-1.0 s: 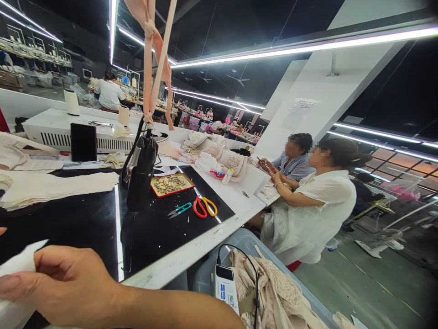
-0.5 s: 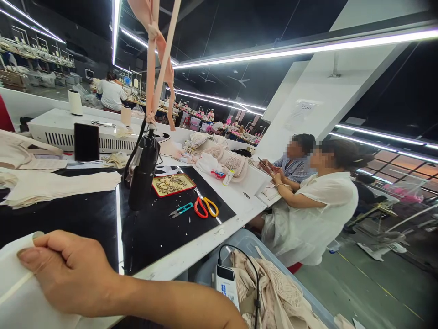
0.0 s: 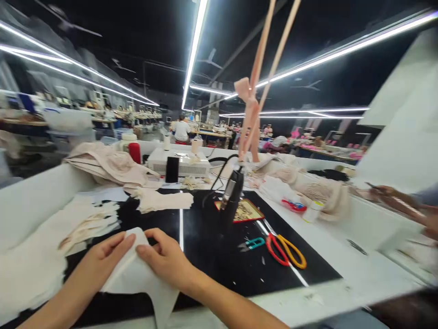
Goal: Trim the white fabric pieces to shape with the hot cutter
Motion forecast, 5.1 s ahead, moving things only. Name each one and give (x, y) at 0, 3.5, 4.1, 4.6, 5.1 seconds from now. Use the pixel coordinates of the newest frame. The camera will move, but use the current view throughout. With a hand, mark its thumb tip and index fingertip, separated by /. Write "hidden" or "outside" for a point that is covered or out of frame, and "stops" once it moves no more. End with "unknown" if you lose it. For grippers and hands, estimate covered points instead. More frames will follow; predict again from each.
right hand: (129, 253)/(133, 243) (135, 292)/(133, 291) (151, 280)/(138, 292) unknown

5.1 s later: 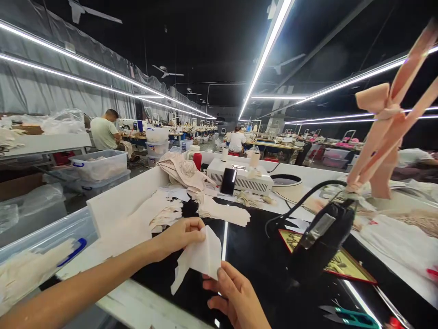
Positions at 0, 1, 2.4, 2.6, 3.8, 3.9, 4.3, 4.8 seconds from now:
white fabric piece: (201, 256) (208, 285) (208, 252) (212, 259) (242, 306) (225, 285) (200, 252) (197, 254)
black handheld hot cutter: (323, 238) (323, 238) (323, 238) (323, 238) (323, 238) (323, 238) (323, 238) (300, 223)
left hand: (211, 238)/(201, 238) (232, 266)/(217, 274) (190, 272)/(186, 262) (188, 273)/(186, 263) unknown
right hand: (217, 267)/(206, 267) (228, 274)/(216, 275) (232, 264)/(229, 250) (241, 274)/(235, 257) (259, 300)/(247, 291) outside (365, 264)/(426, 234) (274, 219)/(296, 216)

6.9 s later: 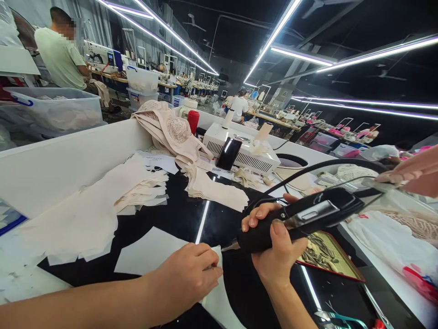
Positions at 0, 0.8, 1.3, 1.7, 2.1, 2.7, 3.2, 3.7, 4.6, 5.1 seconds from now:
white fabric piece: (168, 256) (167, 255) (166, 254) (167, 254) (167, 253) (166, 254) (167, 254) (167, 254) (181, 262) (188, 257)
black handheld hot cutter: (298, 220) (294, 219) (294, 218) (290, 218) (290, 217) (290, 217) (288, 217) (286, 218) (311, 221) hidden
left hand: (213, 271)/(217, 278) (216, 275)/(219, 270) (215, 276)/(216, 269) (215, 277)/(218, 268) (218, 276)/(219, 269) (216, 277)/(218, 269) (215, 277)/(218, 273) (213, 271)/(217, 266) (194, 261)/(215, 271) unknown
right hand: (268, 215)/(284, 200) (266, 215)/(280, 202) (265, 213)/(281, 199) (263, 212)/(279, 200) (260, 215)/(277, 200) (262, 214)/(278, 202) (259, 214)/(276, 201) (258, 216)/(275, 201) (248, 211)/(265, 203) (276, 224)/(310, 215)

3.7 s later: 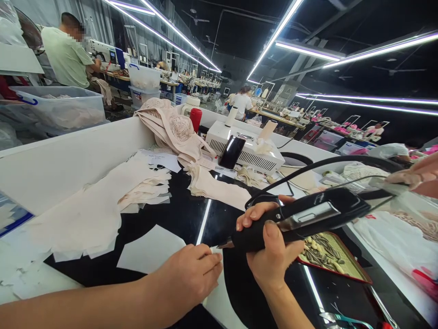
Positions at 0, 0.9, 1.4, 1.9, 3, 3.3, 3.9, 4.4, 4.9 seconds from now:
white fabric piece: (170, 252) (183, 260) (191, 255) (197, 250) (175, 248) stops
black handheld hot cutter: (296, 219) (281, 213) (339, 231) (356, 257) (381, 298) (382, 295) (382, 295) (382, 295) (387, 298)
left hand: (216, 269)/(221, 264) (197, 259)/(218, 269) unknown
right hand: (264, 216)/(281, 200) (253, 210)/(271, 202) (283, 224)/(319, 215) (299, 249)/(330, 242) (327, 283)/(348, 271) (323, 279)/(349, 270) (312, 275)/(354, 266) (314, 276)/(353, 265) (314, 274)/(358, 275)

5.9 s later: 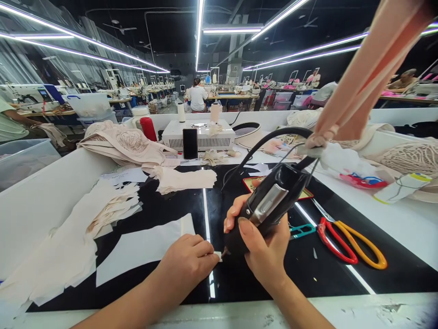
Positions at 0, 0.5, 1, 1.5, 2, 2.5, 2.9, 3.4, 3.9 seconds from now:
black handheld hot cutter: (267, 208) (267, 209) (268, 208) (267, 205) (243, 196) (247, 196) (251, 199) (242, 203) (255, 206)
left hand: (211, 253)/(215, 263) (211, 253)/(213, 262) (202, 251)/(204, 258) (205, 252)/(207, 257) (206, 252)/(204, 260) stops
right hand: (233, 214)/(251, 202) (232, 215)/(250, 204) (235, 217)/(253, 197) (238, 213)/(249, 199) (218, 202)/(235, 179) (223, 201)/(237, 177) (226, 205)/(239, 185) (218, 212)/(233, 183) (228, 213)/(243, 184)

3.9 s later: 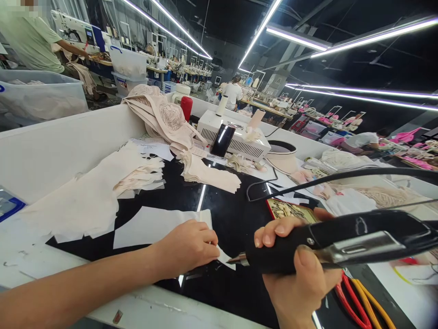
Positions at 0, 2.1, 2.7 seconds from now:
white fabric piece: (167, 227) hidden (188, 264)
black handheld hot cutter: (335, 243) (325, 218) (317, 213)
right hand: (294, 236)/(314, 210) (293, 212)/(306, 209) (282, 210)/(294, 208)

